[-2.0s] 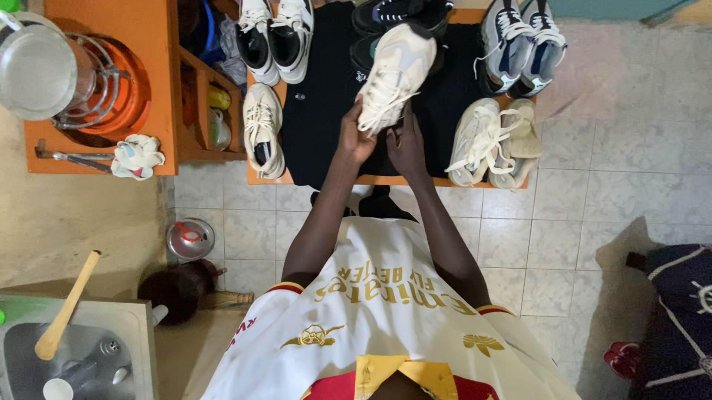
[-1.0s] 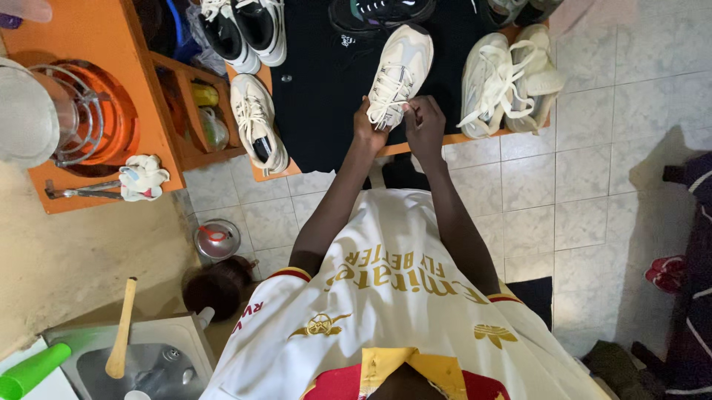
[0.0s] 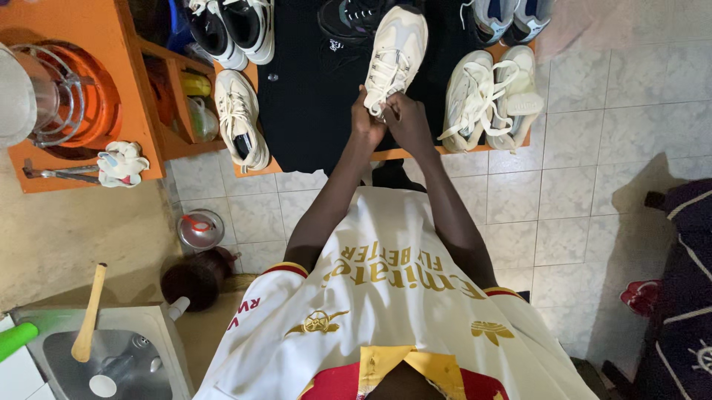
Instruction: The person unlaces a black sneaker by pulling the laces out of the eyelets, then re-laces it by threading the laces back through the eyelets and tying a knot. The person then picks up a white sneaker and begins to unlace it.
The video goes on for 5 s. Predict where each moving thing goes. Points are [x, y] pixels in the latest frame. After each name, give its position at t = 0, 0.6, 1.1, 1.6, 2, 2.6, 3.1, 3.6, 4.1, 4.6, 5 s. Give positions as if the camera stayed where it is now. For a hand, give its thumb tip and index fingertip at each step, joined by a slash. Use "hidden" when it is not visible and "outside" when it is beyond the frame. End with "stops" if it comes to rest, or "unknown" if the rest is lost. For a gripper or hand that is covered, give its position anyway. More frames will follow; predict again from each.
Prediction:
cream-white sneaker with laces: [395, 59] [371, 53] [388, 56] [386, 62] [394, 67] [395, 65] [393, 66] [394, 66] [392, 67] [384, 62] [386, 62]
left hand: [360, 89]/[380, 82] [341, 85]/[358, 76] [350, 81]/[368, 76] [349, 81]/[365, 75] [354, 79]/[369, 74] [380, 82]/[385, 77] [375, 79]/[382, 74] [357, 67]/[368, 68] [351, 67]/[364, 65] [368, 74]/[375, 71] [371, 73]/[382, 79]
right hand: [380, 105]/[386, 108] [482, 82]/[469, 93] [387, 95]/[392, 83] [419, 73]/[407, 71] [385, 93]/[389, 87] [384, 88]/[394, 82] [387, 83]/[395, 89] [393, 115]/[398, 118] [388, 137]/[394, 145] [384, 85]/[395, 76] [374, 78]/[387, 72]

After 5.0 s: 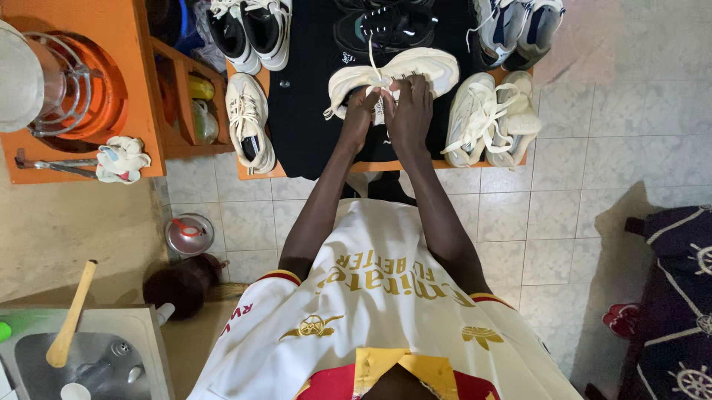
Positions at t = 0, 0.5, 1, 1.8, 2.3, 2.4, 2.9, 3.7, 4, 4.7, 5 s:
cream-white sneaker with laces: [393, 78] [389, 75] [389, 65] [392, 60] [385, 56] [382, 51] [394, 59] [396, 73] [395, 68] [395, 69] [388, 50]
left hand: [378, 87]/[387, 93] [364, 78]/[377, 79] [356, 71]/[368, 67] [353, 74]/[367, 71] [344, 71]/[358, 70] [339, 71]/[355, 69] [378, 82]/[377, 66] [391, 95]/[393, 81] [381, 87]/[384, 79] [389, 83]/[390, 72] [381, 90]/[379, 67]
right hand: [381, 92]/[394, 87] [387, 141]/[389, 142] [417, 103]/[422, 101] [499, 88]/[472, 105] [527, 92]/[507, 108] [482, 87]/[478, 95] [396, 98]/[400, 94] [398, 74]/[415, 76] [386, 102]/[396, 102] [412, 34]/[419, 28] [389, 100]/[397, 95]

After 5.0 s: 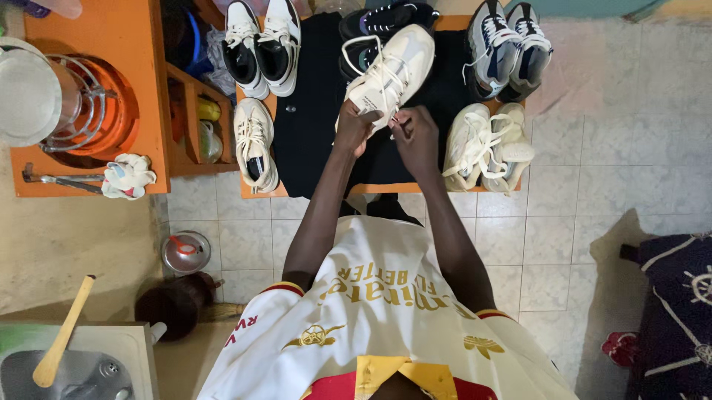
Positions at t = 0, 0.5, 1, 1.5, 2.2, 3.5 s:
left hand: [382, 113]/[381, 92] [384, 117]/[381, 95] [384, 122]/[378, 98] [398, 133]/[396, 104] [394, 119]/[392, 103] [379, 106]/[373, 86]
right hand: [390, 121]/[397, 117] [397, 121]/[402, 117] [393, 118]/[396, 115] [398, 81]/[403, 85] [401, 107]/[407, 100] [445, 90]/[445, 99]

